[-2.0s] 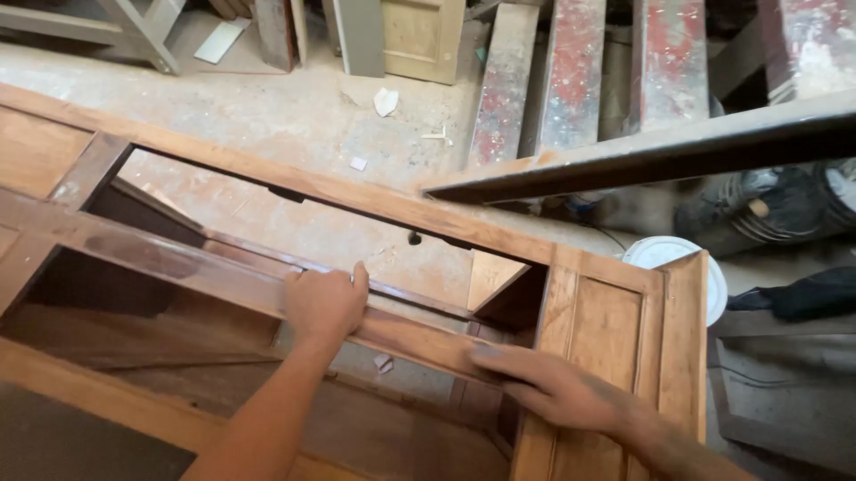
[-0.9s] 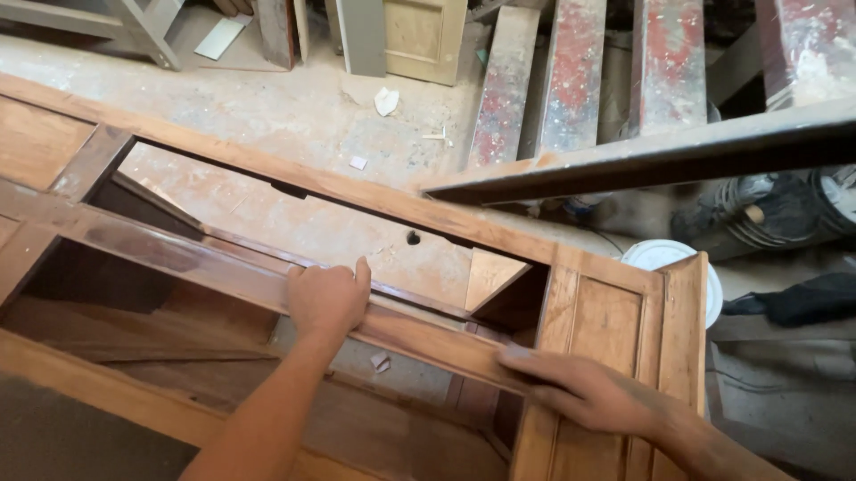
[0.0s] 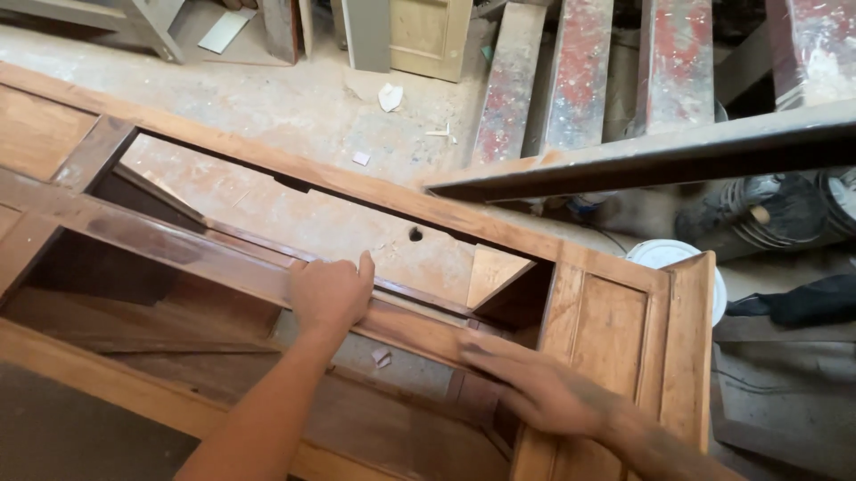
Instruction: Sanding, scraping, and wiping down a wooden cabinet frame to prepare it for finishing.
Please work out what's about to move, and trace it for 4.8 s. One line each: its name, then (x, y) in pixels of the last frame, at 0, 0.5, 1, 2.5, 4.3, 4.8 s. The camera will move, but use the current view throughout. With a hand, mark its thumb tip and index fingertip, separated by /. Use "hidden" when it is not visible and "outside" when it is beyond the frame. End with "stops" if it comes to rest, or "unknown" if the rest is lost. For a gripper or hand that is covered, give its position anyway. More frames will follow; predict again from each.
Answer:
folded pale pink sandpaper: (472, 345) (462, 337) (520, 368) (476, 354) (449, 426) (594, 471)
left hand: (362, 258)/(347, 294) (365, 255)/(347, 297) (366, 255)/(347, 304) (365, 257)/(346, 302) (370, 252)/(351, 290) (647, 414)/(641, 398)
right hand: (494, 386)/(464, 354) (479, 376)/(448, 345) (548, 402)/(510, 376) (500, 389)/(464, 365) (489, 476)/(461, 441) unknown

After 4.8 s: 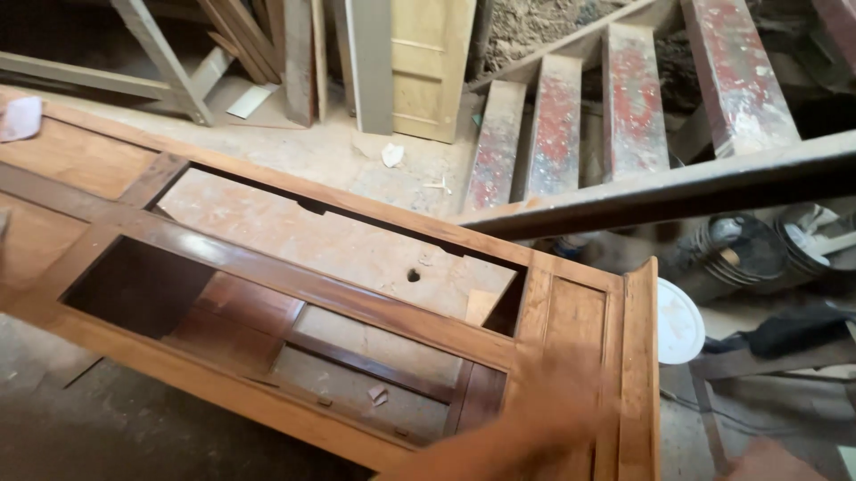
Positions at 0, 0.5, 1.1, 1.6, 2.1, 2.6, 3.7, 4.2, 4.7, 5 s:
folded pale pink sandpaper: (558, 441) outside (520, 347) (523, 335) (523, 317) (531, 283) (527, 350) (529, 342) (531, 321) (533, 303)
left hand: (596, 382)/(596, 377) (431, 345)/(432, 323) (457, 301)/(443, 314) stops

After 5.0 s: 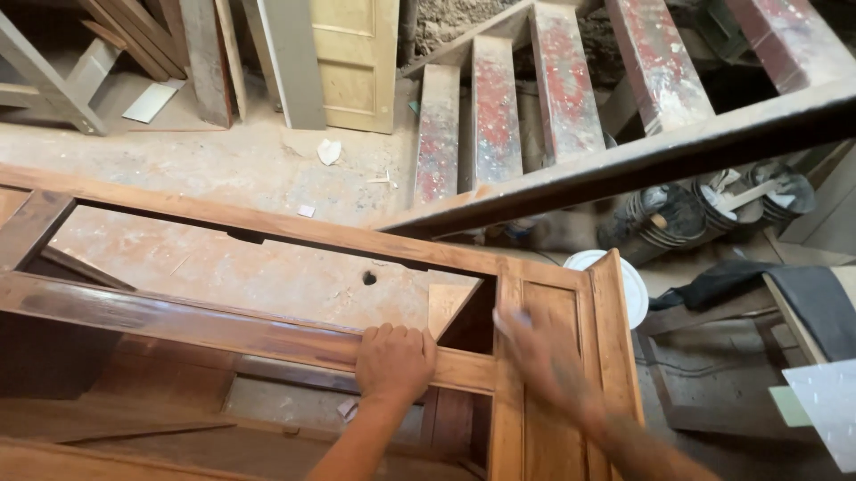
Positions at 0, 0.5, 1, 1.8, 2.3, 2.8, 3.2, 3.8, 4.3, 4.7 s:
folded pale pink sandpaper: (510, 321) (556, 243) (522, 302) (512, 314) (509, 324) (509, 316) (508, 332) (507, 298) (508, 326) (506, 341)
right hand: (505, 336)/(497, 314) (537, 257)/(542, 258) (511, 298)/(519, 308) (508, 297)/(517, 319) (506, 310)/(514, 330) (510, 306)/(514, 327) (511, 324)/(514, 345) (506, 275)/(508, 319) (506, 334)/(516, 340) (501, 350)/(513, 358)

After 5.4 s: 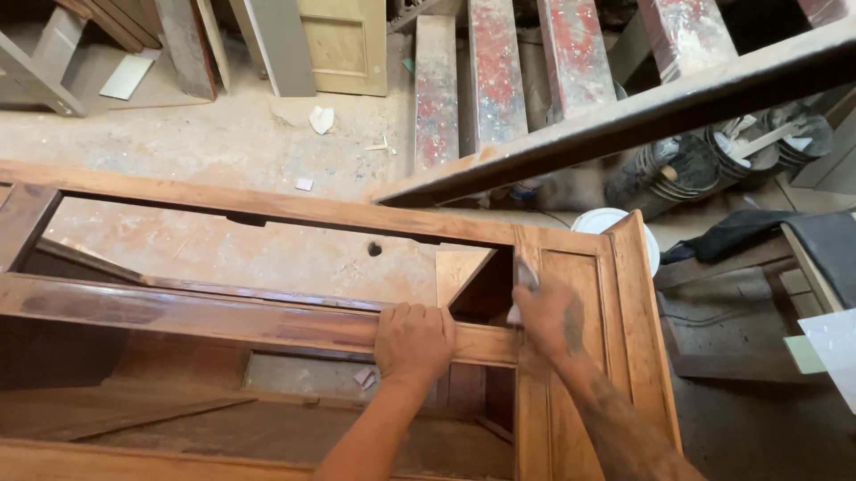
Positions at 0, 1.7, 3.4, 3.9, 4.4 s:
folded pale pink sandpaper: (523, 290) hidden hidden hidden (293, 323)
left hand: (443, 309)/(432, 323) (568, 417)/(555, 374) (268, 388)/(277, 356) (44, 344)/(56, 330) outside

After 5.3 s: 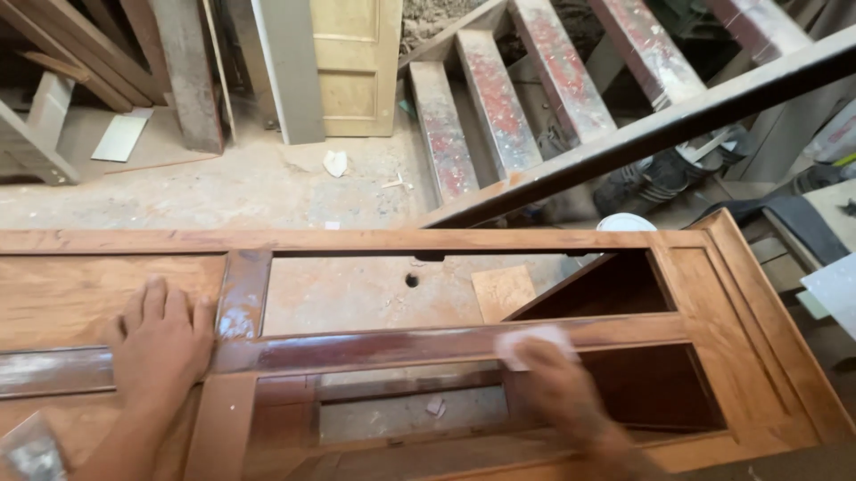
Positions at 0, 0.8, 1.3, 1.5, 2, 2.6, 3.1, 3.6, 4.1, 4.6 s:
folded pale pink sandpaper: (534, 345) (463, 339) (458, 339) (418, 338) (365, 342) (386, 339) (354, 342) (357, 342) (362, 346) (374, 352)
right hand: (526, 357)/(509, 341) (442, 365)/(440, 370) (447, 363)/(445, 357) (408, 367)/(404, 363) (361, 375)/(354, 361) (378, 371)/(381, 368) (354, 374)/(346, 365) (348, 377)/(355, 391) (350, 372)/(356, 386) (357, 370)/(362, 380)

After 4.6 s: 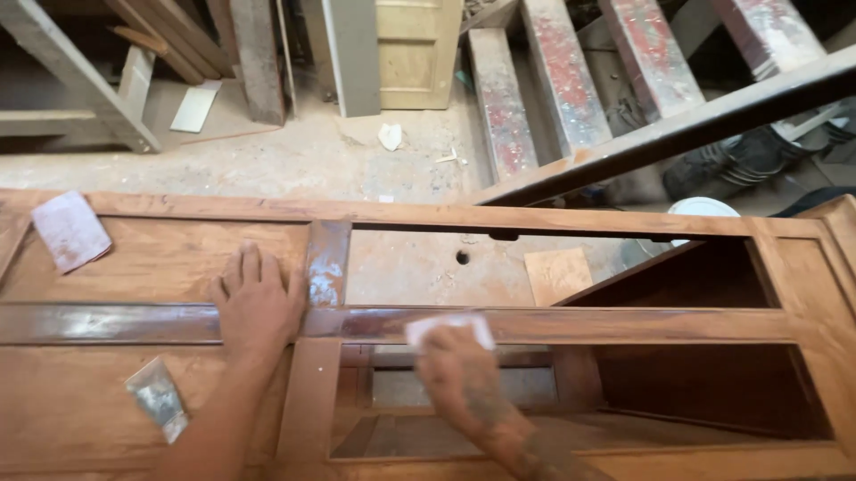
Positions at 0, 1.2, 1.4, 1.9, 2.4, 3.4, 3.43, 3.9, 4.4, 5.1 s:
folded pale pink sandpaper: (449, 331) (528, 322) (645, 324) (634, 321) (551, 322) (512, 319) (541, 322) (498, 315) (470, 323) (617, 316)
right hand: (433, 347)/(435, 357) (512, 349)/(507, 353) (608, 343)/(606, 334) (609, 353)/(602, 336) (530, 347)/(523, 338) (498, 352)/(485, 345) (528, 352)/(516, 341) (486, 346)/(484, 347) (482, 341)/(477, 345) (599, 343)/(580, 329)

